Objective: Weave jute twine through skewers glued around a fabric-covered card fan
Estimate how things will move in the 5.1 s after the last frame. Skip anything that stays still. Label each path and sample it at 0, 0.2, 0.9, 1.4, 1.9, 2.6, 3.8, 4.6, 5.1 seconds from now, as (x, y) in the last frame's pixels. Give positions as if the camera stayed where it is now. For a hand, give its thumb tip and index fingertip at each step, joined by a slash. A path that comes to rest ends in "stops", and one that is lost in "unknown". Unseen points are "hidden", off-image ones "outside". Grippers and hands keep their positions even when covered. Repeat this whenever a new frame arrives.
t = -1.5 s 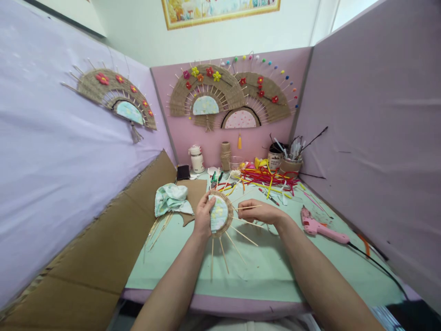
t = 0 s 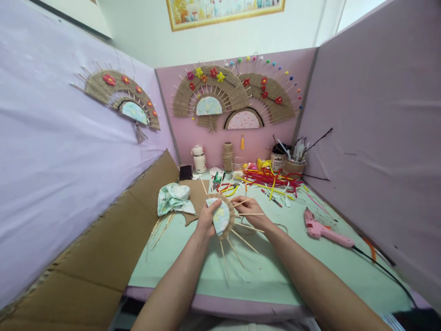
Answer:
fabric-covered card fan with skewers: (223, 216) (220, 215) (222, 218) (218, 214) (215, 212) (211, 208) (203, 205) (212, 211) (223, 197)
jute twine strand: (259, 223) (252, 223) (258, 220) (257, 213) (244, 224) (247, 229) (244, 231) (269, 225) (273, 223)
left hand: (223, 200)/(220, 197) (220, 199)/(217, 194) (226, 204)/(223, 200) (219, 199)/(215, 196) (214, 195)/(214, 191) (208, 192)/(212, 190) (198, 192)/(199, 191) (208, 195)/(211, 192) (218, 187)/(220, 186)
right hand: (231, 203)/(229, 205) (235, 200)/(234, 204) (253, 186)/(252, 191) (250, 188)/(250, 191) (231, 219)/(235, 223) (232, 214)/(233, 221) (234, 214)/(237, 219) (223, 215)/(222, 205) (235, 199)/(229, 196)

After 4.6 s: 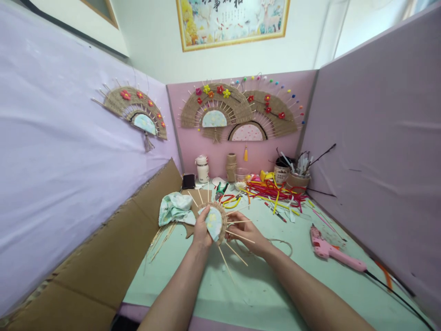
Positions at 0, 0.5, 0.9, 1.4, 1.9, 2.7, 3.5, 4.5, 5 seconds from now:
fabric-covered card fan with skewers: (215, 222) (227, 209) (231, 208) (224, 210) (219, 207) (211, 204) (218, 207) (214, 202) (220, 204)
jute twine strand: (274, 241) (279, 240) (277, 240) (276, 240) (250, 241) (251, 249) (245, 248) (254, 246) (247, 243)
left hand: (211, 206)/(215, 203) (221, 198)/(224, 198) (235, 204)/(238, 200) (229, 203)/(234, 197) (224, 201)/(227, 195) (215, 198)/(218, 194) (218, 201)/(223, 198) (219, 198)/(217, 195) (227, 201)/(223, 198)
right hand: (227, 228)/(225, 218) (239, 211)/(233, 208) (246, 208)/(240, 204) (242, 209)/(235, 208) (242, 209)/(238, 213) (249, 205)/(247, 211) (229, 227)/(234, 236) (261, 200)/(260, 198) (241, 212)/(239, 213)

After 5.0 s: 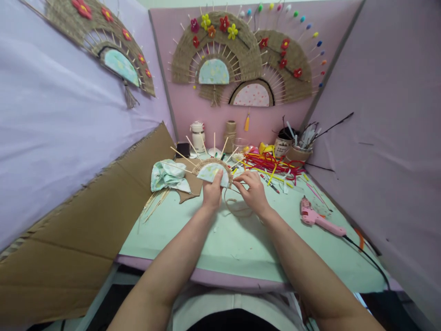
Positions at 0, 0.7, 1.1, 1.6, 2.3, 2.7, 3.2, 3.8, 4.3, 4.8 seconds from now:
fabric-covered card fan with skewers: (214, 172) (205, 170) (211, 171) (210, 169) (208, 170) (205, 169) (201, 168) (217, 172) (215, 171) (207, 168)
jute twine strand: (238, 210) (245, 211) (241, 211) (237, 209) (242, 214) (245, 214) (227, 203) (241, 211) (242, 212) (250, 199)
left hand: (222, 170)/(218, 167) (210, 166)/(203, 163) (215, 167)/(215, 165) (213, 166)/(215, 164) (210, 165)/(218, 163) (208, 163)/(213, 162) (205, 164)/(206, 162) (224, 172)/(224, 168) (222, 172)/(224, 170) (216, 170)/(215, 168)
right hand: (235, 181)/(233, 183) (268, 167)/(264, 175) (238, 179)/(234, 176) (233, 179)/(230, 178) (229, 185)/(224, 183) (238, 178)/(238, 184) (222, 196)/(223, 201) (243, 174)/(242, 180) (245, 174)/(244, 178) (251, 171)/(250, 173)

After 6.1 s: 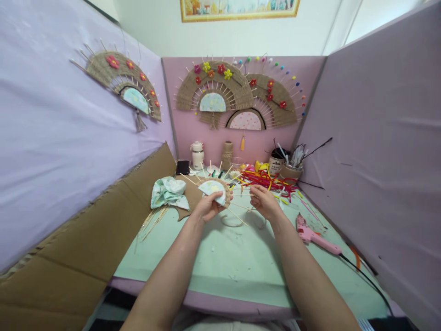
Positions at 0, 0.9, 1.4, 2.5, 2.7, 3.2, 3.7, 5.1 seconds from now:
fabric-covered card fan with skewers: (214, 190) (223, 198) (229, 203) (218, 197) (218, 197) (232, 210) (235, 213) (237, 220)
jute twine strand: (243, 217) (249, 211) (248, 210) (246, 216) (257, 220) (250, 203) (252, 201) (247, 200)
left hand: (223, 193)/(225, 188) (228, 199)/(235, 194) (234, 208)/(243, 201) (223, 199)/(229, 192) (222, 200)/(228, 193) (234, 212)/(245, 212) (241, 214)/(251, 207) (242, 207)/(251, 215)
right hand: (250, 187)/(252, 189) (245, 190)/(246, 191) (249, 187)/(250, 187) (256, 184)/(256, 184) (266, 182)/(265, 180) (246, 189)/(249, 189) (248, 187)/(250, 187) (245, 190)/(247, 193)

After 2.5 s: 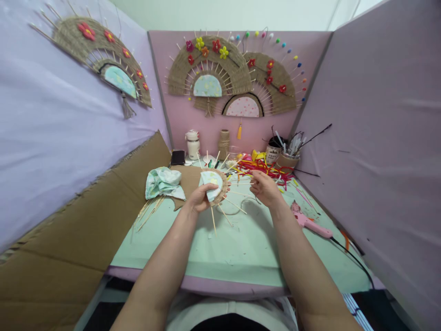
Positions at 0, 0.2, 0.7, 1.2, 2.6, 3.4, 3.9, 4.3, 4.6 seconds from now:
fabric-covered card fan with skewers: (214, 186) (214, 186) (228, 199) (231, 202) (233, 208) (233, 212) (233, 220) (235, 223) (237, 227)
jute twine strand: (243, 204) (253, 207) (246, 191) (248, 190) (243, 188) (252, 186) (257, 185) (250, 192) (235, 199)
left hand: (219, 188)/(226, 181) (218, 189)/(224, 182) (230, 200)/(241, 201) (238, 202)/(247, 195) (238, 195)/(247, 203) (241, 204)/(244, 202) (244, 212)/(251, 208) (245, 215)/(253, 212) (249, 223)/(255, 219)
right hand: (253, 173)/(253, 172) (263, 170)/(262, 168) (242, 177)/(245, 178) (245, 175)/(247, 176) (241, 179)/(243, 182) unknown

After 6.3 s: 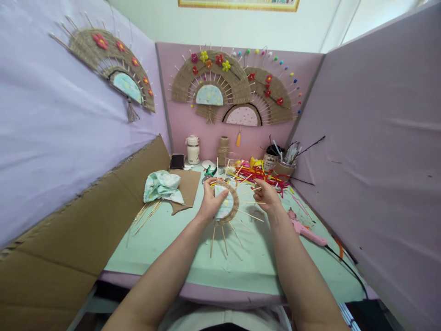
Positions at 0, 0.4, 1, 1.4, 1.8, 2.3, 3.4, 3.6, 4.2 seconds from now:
fabric-covered card fan with skewers: (225, 201) (224, 201) (224, 203) (226, 213) (222, 203) (217, 197) (219, 205) (218, 202) (214, 197)
jute twine strand: (248, 188) (247, 186) (253, 200) (256, 201) (256, 201) (250, 211) (255, 206) (254, 205) (240, 210)
left hand: (229, 190)/(217, 180) (226, 189)/(215, 179) (225, 189)/(221, 181) (234, 201)/(232, 193) (223, 189)/(220, 182) (214, 183)/(208, 178) (222, 186)/(217, 182) (220, 184)/(214, 181) (210, 180)/(206, 178)
right hand: (254, 180)/(261, 184) (253, 180)/(259, 184) (258, 177)/(261, 179) (268, 175)/(269, 176) (259, 176)/(260, 179) (235, 195)/(238, 199) (252, 180)/(253, 186) (253, 179)/(252, 182) (227, 198)/(226, 203)

